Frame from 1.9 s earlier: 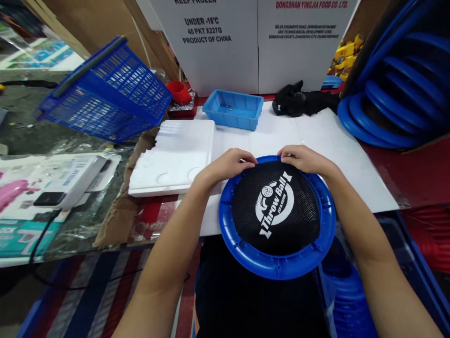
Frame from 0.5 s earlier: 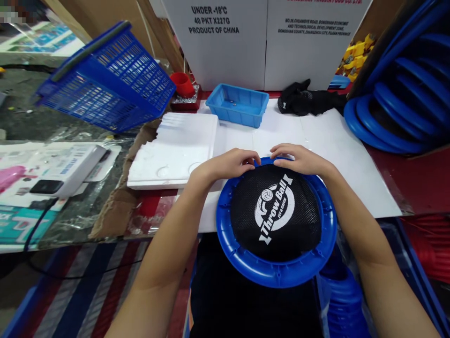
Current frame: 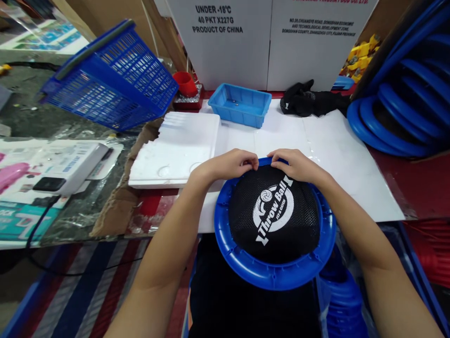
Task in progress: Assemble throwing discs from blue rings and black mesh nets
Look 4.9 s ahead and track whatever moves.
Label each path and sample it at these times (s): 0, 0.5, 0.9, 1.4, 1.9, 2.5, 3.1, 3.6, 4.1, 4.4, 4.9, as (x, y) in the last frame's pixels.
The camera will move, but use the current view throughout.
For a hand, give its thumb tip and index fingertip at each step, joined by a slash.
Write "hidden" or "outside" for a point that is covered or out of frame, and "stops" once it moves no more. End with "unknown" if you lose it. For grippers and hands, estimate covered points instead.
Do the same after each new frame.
blue ring disc with black mesh net: (275, 220) (275, 220) (275, 220) (275, 220) (274, 219) (275, 220) (275, 220) (274, 221) (274, 220) (272, 195) (282, 201)
left hand: (250, 168)/(255, 172) (263, 165)/(265, 168) (264, 162)/(266, 163) (263, 163)/(266, 165) (264, 162)/(267, 162) (262, 163)/(265, 166) (265, 166)/(265, 170) (270, 171)/(276, 169) (274, 171)/(275, 167) (255, 152)/(257, 152) (260, 156)/(262, 156)
right hand: (272, 165)/(272, 168) (273, 161)/(273, 165) (273, 161)/(273, 164) (271, 161)/(271, 164) (272, 161)/(273, 164) (273, 162)/(273, 165) (273, 162)/(273, 165) (283, 172)/(278, 170) (288, 166)/(283, 164) (296, 160)/(299, 162) (287, 175)/(284, 168)

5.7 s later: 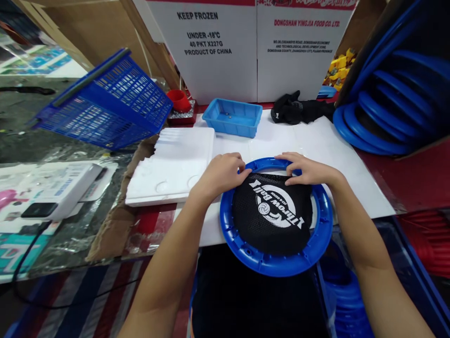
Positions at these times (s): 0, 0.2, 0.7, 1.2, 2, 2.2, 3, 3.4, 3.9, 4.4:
left hand: (252, 169)/(244, 175) (261, 184)/(261, 177) (256, 173)/(255, 174) (255, 170)/(254, 171) (253, 168)/(253, 169) (253, 167)/(254, 168) (264, 183)/(266, 174) (261, 172)/(259, 173) (261, 166)/(260, 170) (259, 168)/(259, 169)
right hand: (285, 186)/(291, 183) (284, 185)/(288, 181) (295, 178)/(298, 177) (297, 168)/(295, 168) (297, 167)/(298, 170) (296, 166)/(296, 170) (285, 180)/(275, 173) (286, 174)/(286, 173) (288, 167)/(289, 171) (289, 168)/(288, 172)

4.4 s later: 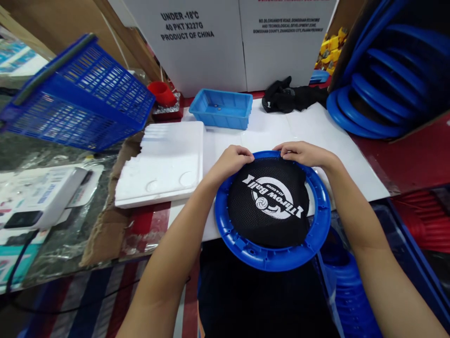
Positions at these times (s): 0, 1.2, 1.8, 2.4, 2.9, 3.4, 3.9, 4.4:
blue ring disc with black mesh net: (272, 208) (272, 211) (270, 212) (270, 212) (270, 212) (268, 205) (279, 188) (276, 205)
left hand: (253, 160)/(253, 161) (263, 161)/(262, 162) (262, 157)/(260, 160) (261, 157)/(258, 160) (264, 159)/(263, 158) (252, 160)/(251, 162) (248, 162)/(229, 170) (264, 177)/(257, 170)
right hand: (283, 158)/(283, 162) (271, 161)/(272, 164) (270, 157)/(272, 160) (270, 156)/(270, 158) (270, 157)/(270, 158) (271, 160)/(265, 156) (278, 164)/(283, 162) (278, 186)/(282, 182)

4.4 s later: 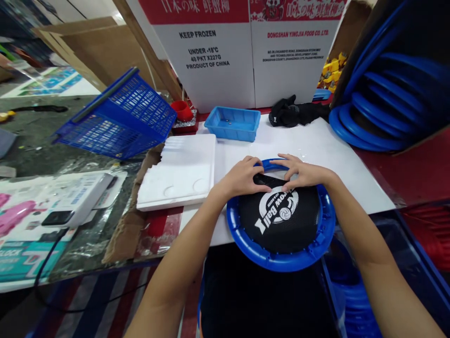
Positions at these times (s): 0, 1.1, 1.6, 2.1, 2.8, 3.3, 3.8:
blue ring disc with black mesh net: (281, 213) (271, 204) stops
left hand: (269, 186)/(263, 179) (251, 167)/(250, 168) (250, 165)/(250, 160) (249, 164)/(251, 162) (252, 166)/(255, 164) (248, 178)/(257, 176) (250, 168)/(252, 167)
right hand: (283, 194)/(287, 191) (288, 163)/(289, 165) (289, 161)/(292, 165) (289, 161)/(293, 165) (289, 166)/(290, 169) (285, 177)/(285, 174) (284, 167)/(284, 167)

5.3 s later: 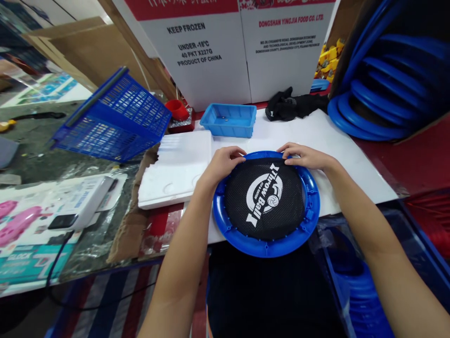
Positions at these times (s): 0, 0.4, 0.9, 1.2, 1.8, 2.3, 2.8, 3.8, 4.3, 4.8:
left hand: (246, 159)/(247, 157) (245, 158)/(246, 158) (244, 170)/(244, 172) (254, 168)/(252, 169) (265, 182)/(257, 176) (266, 181)/(259, 174) (265, 182)/(258, 175) (254, 167)/(253, 167) (251, 163)/(252, 162) (252, 162)/(252, 162)
right hand: (285, 164)/(285, 164) (285, 163)/(286, 164) (285, 160)/(287, 162) (285, 159)/(287, 161) (282, 160)/(282, 162) (282, 158)/(283, 162) (283, 159)/(284, 163) (275, 167)/(273, 167) (275, 158)/(278, 162) (276, 158)/(278, 162)

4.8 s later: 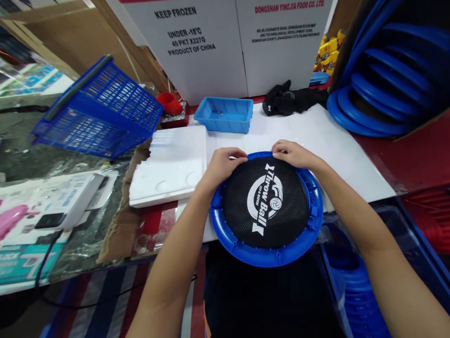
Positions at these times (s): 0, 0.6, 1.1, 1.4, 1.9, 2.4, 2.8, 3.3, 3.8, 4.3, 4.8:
left hand: (248, 159)/(248, 159) (248, 160)/(247, 160) (247, 161)/(247, 161) (255, 160)/(256, 160) (254, 156)/(256, 159) (254, 158)/(257, 158) (254, 156)/(256, 156) (253, 158)/(260, 158) (249, 161)/(263, 162) (259, 165)/(269, 164) (256, 161)/(262, 159)
right hand: (273, 155)/(275, 158) (272, 156)/(273, 159) (273, 157)/(274, 160) (267, 155)/(265, 157) (264, 155)/(265, 158) (265, 155)/(266, 158) (266, 155)/(267, 158) (265, 155)/(265, 156) (264, 154)/(266, 158) (272, 160)/(273, 162) (270, 164)/(265, 161)

